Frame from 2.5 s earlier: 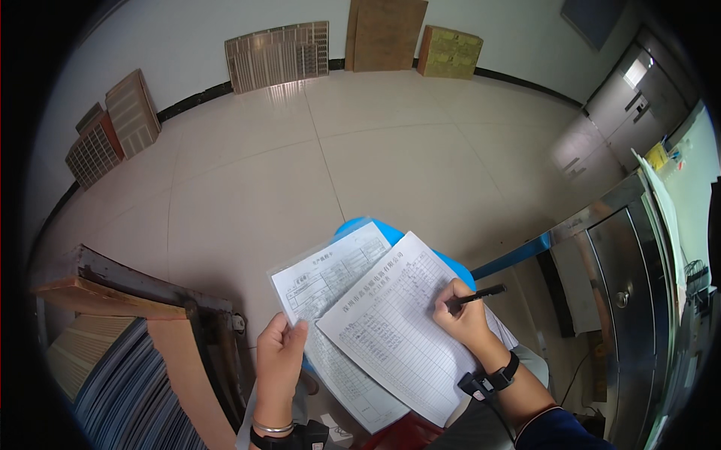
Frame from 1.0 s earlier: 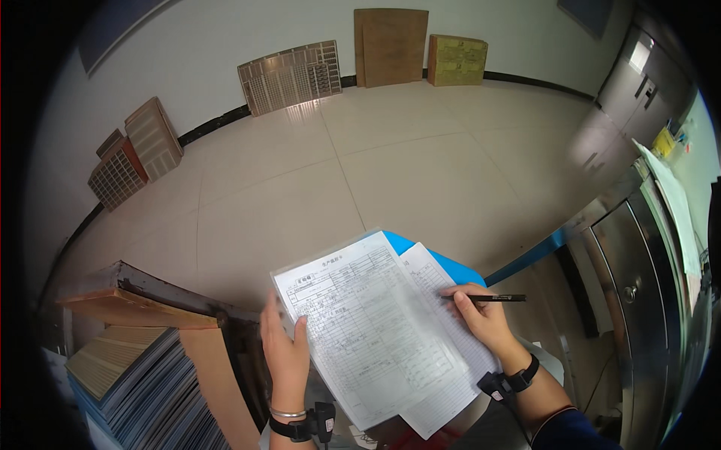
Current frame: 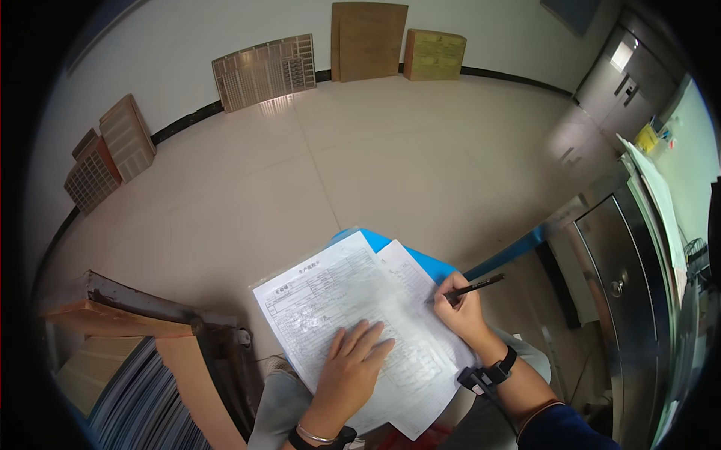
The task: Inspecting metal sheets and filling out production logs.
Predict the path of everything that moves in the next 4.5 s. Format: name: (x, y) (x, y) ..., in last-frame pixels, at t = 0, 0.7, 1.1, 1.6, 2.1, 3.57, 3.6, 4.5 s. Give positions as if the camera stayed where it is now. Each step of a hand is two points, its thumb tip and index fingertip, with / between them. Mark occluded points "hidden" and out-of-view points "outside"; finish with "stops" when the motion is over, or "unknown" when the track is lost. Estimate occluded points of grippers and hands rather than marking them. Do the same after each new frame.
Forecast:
black pen: (470, 288) (467, 289) (467, 289) (468, 288) (473, 283) (437, 336) (439, 332) (439, 304)
production form in a clear plastic sleeve: (349, 323) (345, 321) (345, 321) (345, 321) (345, 324) (336, 317) (338, 317) (401, 293)
right hand: (436, 297)/(442, 297) (429, 299)/(437, 299) (430, 298)/(438, 298) (431, 297)/(440, 296) (441, 291)/(449, 296) (426, 322)/(418, 311) (426, 321)/(419, 309) (399, 308)/(388, 305)

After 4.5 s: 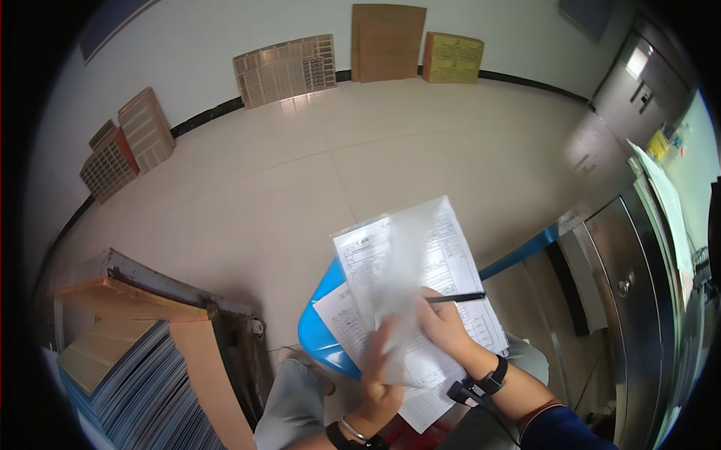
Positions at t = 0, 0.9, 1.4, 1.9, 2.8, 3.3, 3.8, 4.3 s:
black pen: (451, 298) (429, 313) (430, 312) (429, 309) (426, 309) (508, 294) (506, 320) (508, 373)
white gridded log sheet: (424, 403) (424, 403) (424, 403) (424, 403) (424, 403) (424, 403) (453, 381) (493, 375)
production form in a clear plastic sleeve: (415, 285) (415, 291) (415, 290) (415, 289) (415, 288) (412, 289) (407, 288) (335, 263)
left hand: (400, 363)/(399, 337) (357, 363)/(366, 337) (360, 361)/(365, 335) unknown
right hand: (412, 299)/(402, 297) (399, 323)/(404, 317) (399, 322)/(404, 317) (398, 317)/(402, 311) (396, 316)/(401, 309) (491, 260)/(480, 253) (490, 312)/(491, 304) (500, 363)/(498, 354)

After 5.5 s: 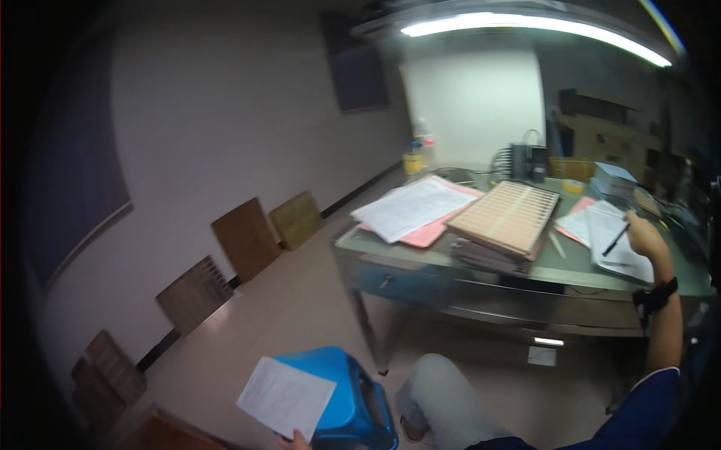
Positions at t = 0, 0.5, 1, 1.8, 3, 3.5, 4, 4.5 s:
production form in a clear plastic sleeve: (286, 398) (296, 392) (295, 377) (257, 401) hidden (208, 362) (186, 331) (201, 316)
blue plastic stool: (332, 394) (332, 394) (323, 359) (344, 378) (303, 353) hidden hidden hidden
left hand: (296, 428)/(283, 429) (313, 415)/(308, 420) (303, 409)/(301, 410) outside outside (201, 377)/(204, 383) (183, 332)/(185, 332) (202, 311)/(204, 315)
right hand: (632, 232)/(628, 223) (411, 344)/(394, 337) (330, 358)/(319, 350) (363, 395)/(363, 398) (327, 334)/(327, 337) (222, 274)/(224, 279) (210, 275)/(212, 279) (191, 248)/(192, 252)

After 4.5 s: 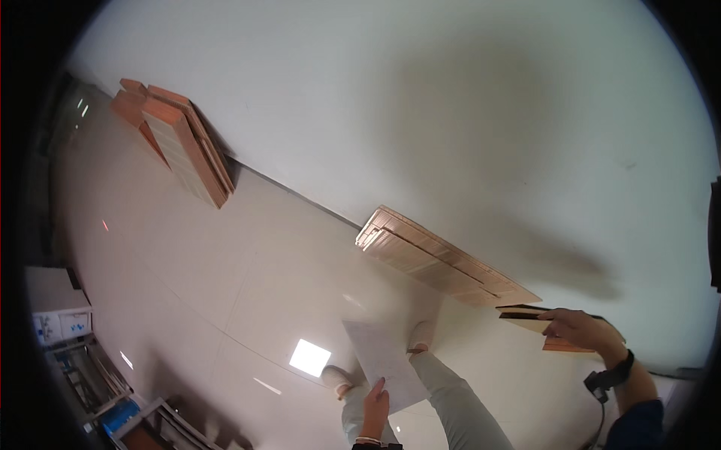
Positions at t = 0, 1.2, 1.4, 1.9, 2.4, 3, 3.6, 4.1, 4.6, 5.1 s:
production form in a clear plastic sleeve: (383, 362) (400, 331) (402, 329) (400, 330) (403, 324) (382, 296) hidden hidden hidden hidden
gold striped metal sheet: hidden hidden hidden (416, 261) (411, 280) (386, 254) (322, 262) outside hidden hidden
copper sheets with a fine grid pattern: (430, 267) (405, 297) (410, 298) (411, 316) (423, 318) (440, 341) (440, 341) (440, 341) hidden hidden
copper sheets with wide bands: (437, 254) (425, 265) (427, 268) (407, 293) (404, 297) hidden hidden hidden hidden hidden
left hand: (385, 390)/(382, 379) (394, 320)/(394, 323) (396, 318)/(397, 319) (395, 318)/(397, 317) (397, 313)/(399, 308) (374, 312)/(373, 302) (364, 363)/(365, 358) outside unknown
right hand: (544, 329)/(536, 322) (478, 299)/(483, 285) (480, 301)/(483, 290) (459, 290)/(463, 279) (447, 303)/(441, 292) (479, 318)/(473, 305) (389, 329)/(381, 317) outside unknown

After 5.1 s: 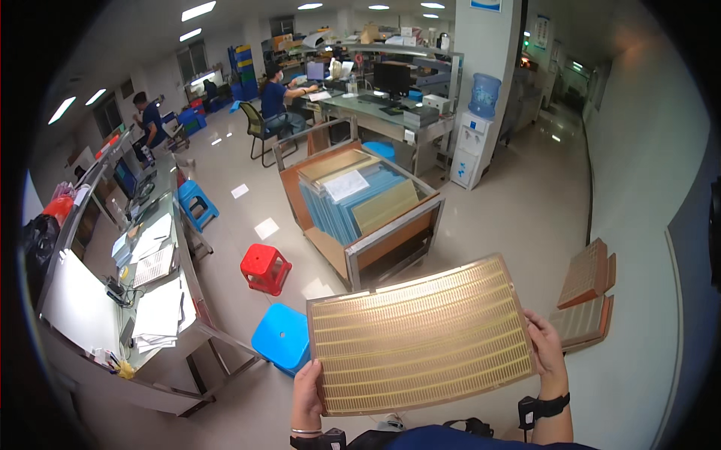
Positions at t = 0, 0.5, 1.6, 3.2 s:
production form in a clear plastic sleeve: (364, 315) (281, 317) (279, 184) (249, 199)
gold striped metal sheet: (419, 337) (384, 319) (361, 230) (307, 212)
left hand: (318, 361)/(329, 358) (285, 350)/(296, 346) (277, 226)/(285, 221) (258, 225)/(263, 222)
right hand: (529, 325)/(522, 312) (471, 276)/(464, 270) (425, 184)/(427, 185) (315, 207)/(314, 207)

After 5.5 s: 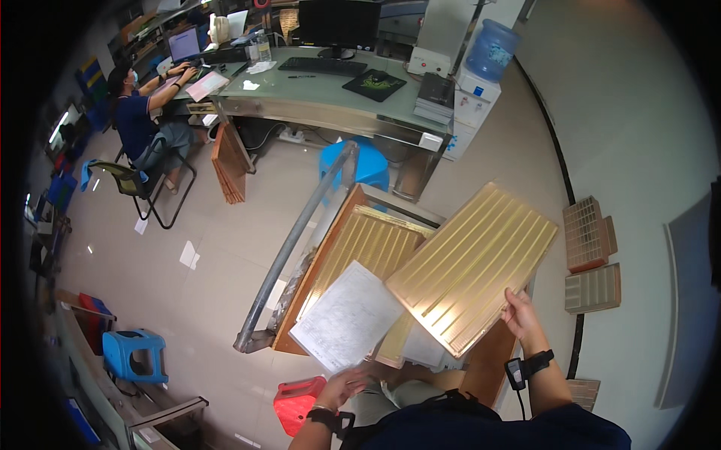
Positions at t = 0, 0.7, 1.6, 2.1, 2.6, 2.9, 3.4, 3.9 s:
production form in a clear plastic sleeve: (347, 318) (339, 341) stops
gold striped metal sheet: (473, 268) (360, 272) stops
yellow-green patterned metal sheet: (486, 308) (486, 308) (477, 315) (480, 312) (496, 319) (512, 317) (558, 312) (530, 306)
left hand: (354, 369)/(362, 368) (298, 391)/(300, 387) (338, 353)/(341, 350) (350, 350)/(354, 349) (360, 337)/(362, 337) (384, 316)/(388, 315) (390, 321)/(394, 321) (387, 323)/(393, 325)
right hand: (509, 289)/(503, 281) (467, 320)/(465, 314) (457, 339)/(462, 339) (457, 339)/(463, 336) (492, 345)/(494, 336) (514, 352)/(516, 345) (560, 378)/(557, 375) (530, 370)/(528, 365)

